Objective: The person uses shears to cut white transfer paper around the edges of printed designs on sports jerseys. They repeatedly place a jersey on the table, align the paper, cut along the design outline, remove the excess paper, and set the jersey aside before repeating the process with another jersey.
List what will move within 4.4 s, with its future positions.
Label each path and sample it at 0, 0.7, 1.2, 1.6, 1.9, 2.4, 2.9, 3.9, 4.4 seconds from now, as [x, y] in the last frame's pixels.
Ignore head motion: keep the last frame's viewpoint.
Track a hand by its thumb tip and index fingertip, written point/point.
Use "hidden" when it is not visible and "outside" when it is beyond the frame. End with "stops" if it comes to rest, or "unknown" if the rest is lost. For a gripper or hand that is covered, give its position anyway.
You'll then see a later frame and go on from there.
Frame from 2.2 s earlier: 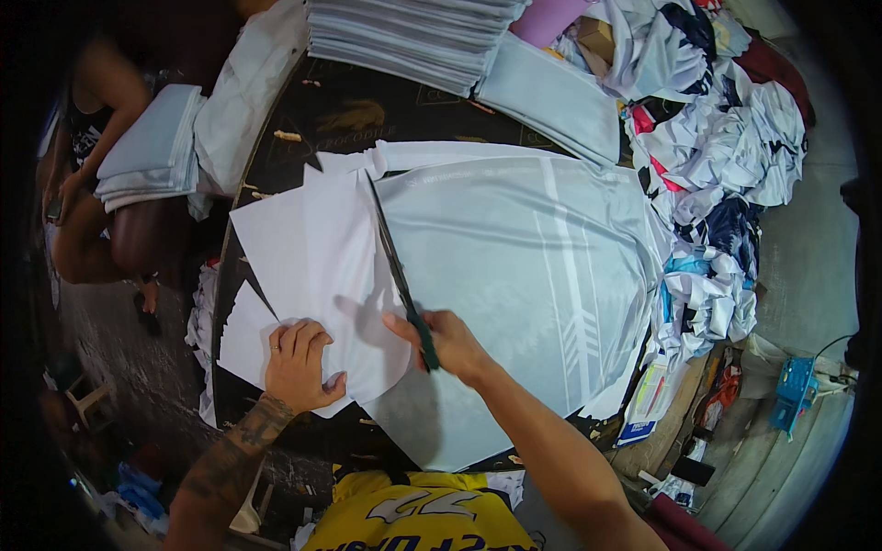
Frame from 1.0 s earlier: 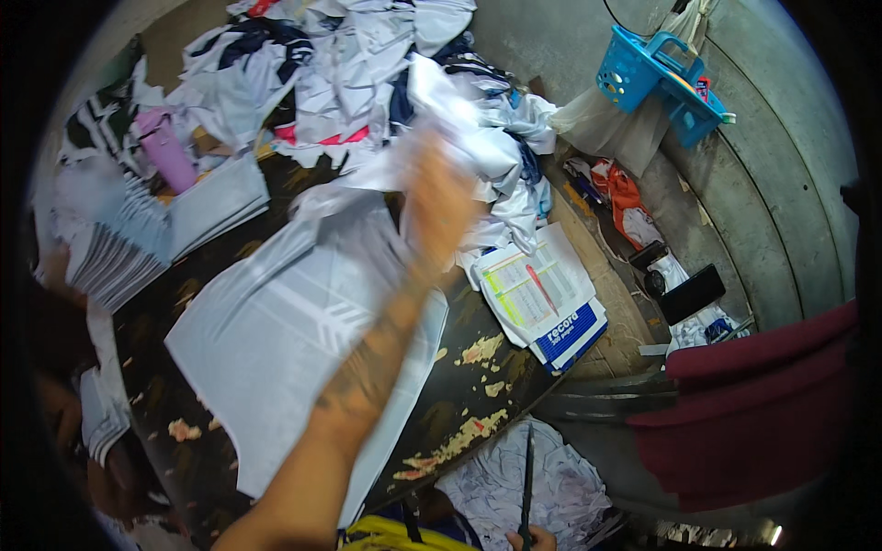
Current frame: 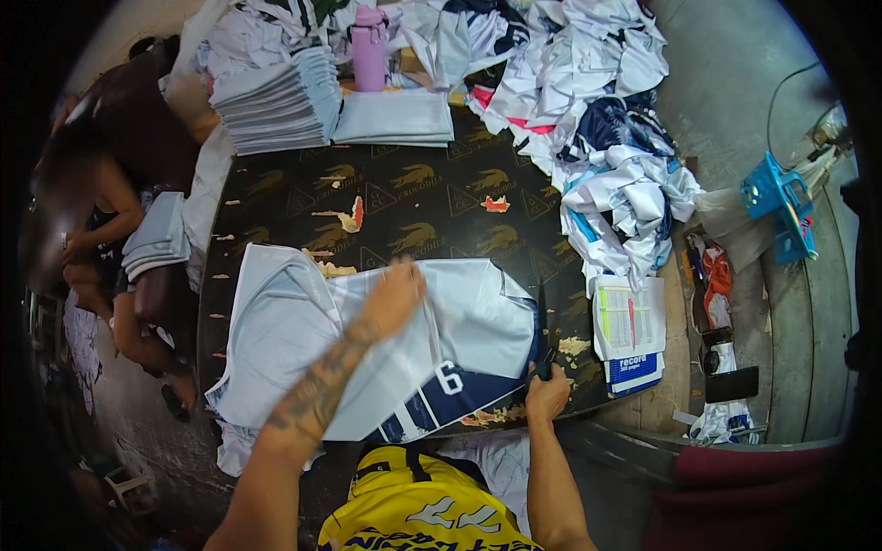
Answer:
dark-handled shears: [543, 337] [578, 343] [584, 349] stops
pale blue and navy number 6 jersey: [379, 344] [371, 320] [355, 318] [355, 321] [360, 324] [372, 326] [367, 331] [299, 205] [361, 281]
left hand: [423, 295]/[417, 288] [360, 375]/[333, 338] [285, 402]/[281, 406] [239, 416]/[235, 410] [221, 413]/[221, 405] [234, 431]/[232, 441] [271, 452]/[266, 442] [62, 266]/[58, 248] [234, 412]/[229, 409]
right hand: [532, 364]/[547, 370] [567, 377]/[586, 388] [490, 326]/[491, 302] [473, 259]/[473, 239] [483, 239]/[484, 239] [531, 362]/[544, 351] [560, 351]/[575, 322] [730, 159]/[724, 161] [548, 315]/[544, 312]

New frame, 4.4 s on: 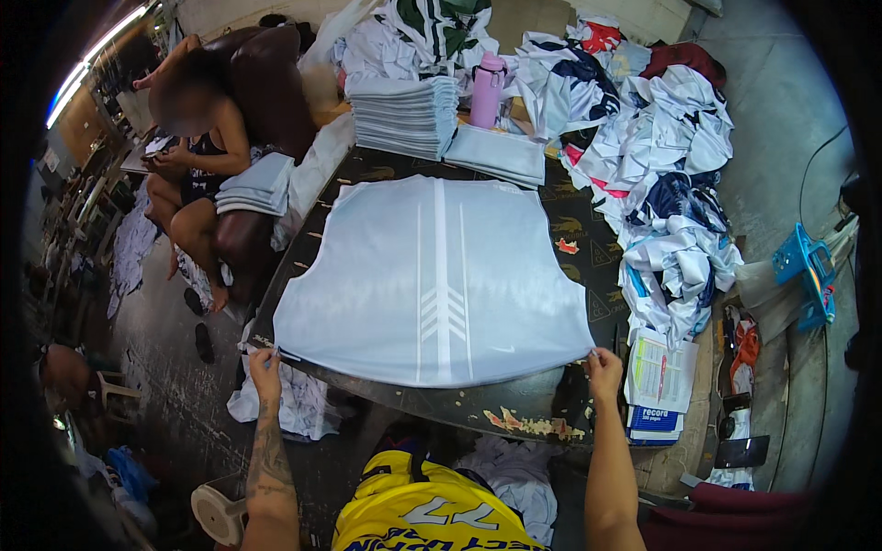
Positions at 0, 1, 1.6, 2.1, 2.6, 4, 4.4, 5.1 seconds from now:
dark-handled shears: [573, 386] [573, 386] [596, 443] [522, 487] [472, 479] [464, 348] [464, 301] [502, 281]
pale blue and navy number 6 jersey: [436, 282] [456, 319] [456, 319] [456, 319] [458, 327] [453, 317] [451, 311] [456, 288]
left hand: [275, 356]/[271, 352] [507, 312]/[513, 293] [423, 410]/[427, 396] [511, 431]/[532, 413] [432, 424]/[434, 412] [422, 435]/[428, 424] [426, 428]/[428, 423] [458, 254]/[457, 247]
right hand: [590, 354]/[587, 350] [592, 430]/[612, 419] [571, 477]/[573, 482] [505, 530]/[510, 534] [457, 520]/[471, 519] [441, 382]/[455, 414] [444, 332]/[456, 365] [492, 306]/[498, 330]

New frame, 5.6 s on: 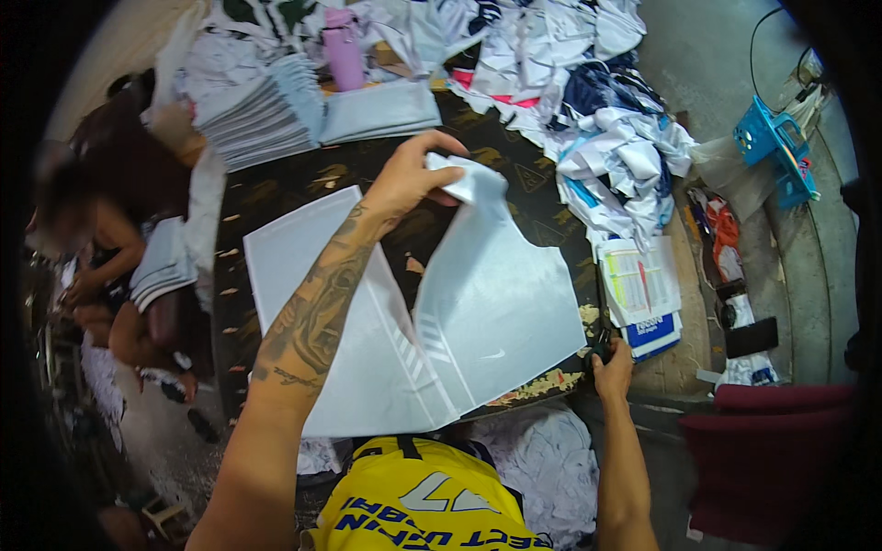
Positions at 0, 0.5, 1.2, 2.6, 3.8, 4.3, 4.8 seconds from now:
pale blue and navy number 6 jersey: [462, 310] [291, 379] [333, 335] [342, 321] [472, 280] [437, 280] [212, 53]
right hand: [592, 354]/[607, 343] [423, 377]/[423, 363] [412, 441]/[417, 441] [390, 256]/[402, 232] [546, 326]/[546, 319] [510, 265]/[527, 244] [273, 25]/outside

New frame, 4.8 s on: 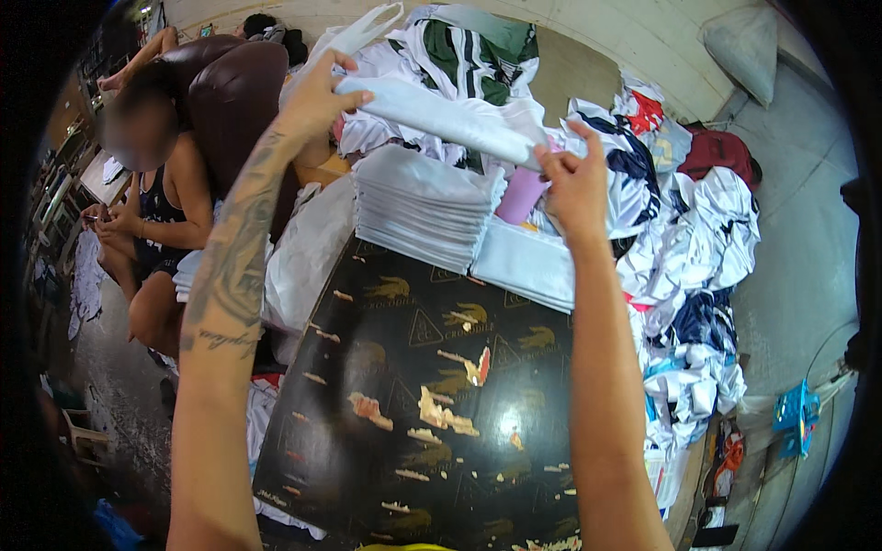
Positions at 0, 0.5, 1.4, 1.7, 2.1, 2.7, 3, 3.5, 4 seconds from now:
pale blue and navy number 6 jersey: [444, 120] [440, 178] [422, 168] stops
navy printed jersey with white edges: [696, 314] [696, 314] [696, 314] [692, 322] [636, 412] outside outside outside [431, 469]
left hand: [366, 103]/[350, 77] [398, 177]/[392, 159] [462, 177]/[455, 154] [426, 427]/[415, 415] [534, 444]/[545, 400] outside outside unknown
right hand: [536, 155]/[562, 134] [498, 210]/[517, 199] [636, 354]/[638, 356] [695, 315]/[706, 319] [599, 525]/[608, 519] outside outside outside [552, 498]/[571, 475]

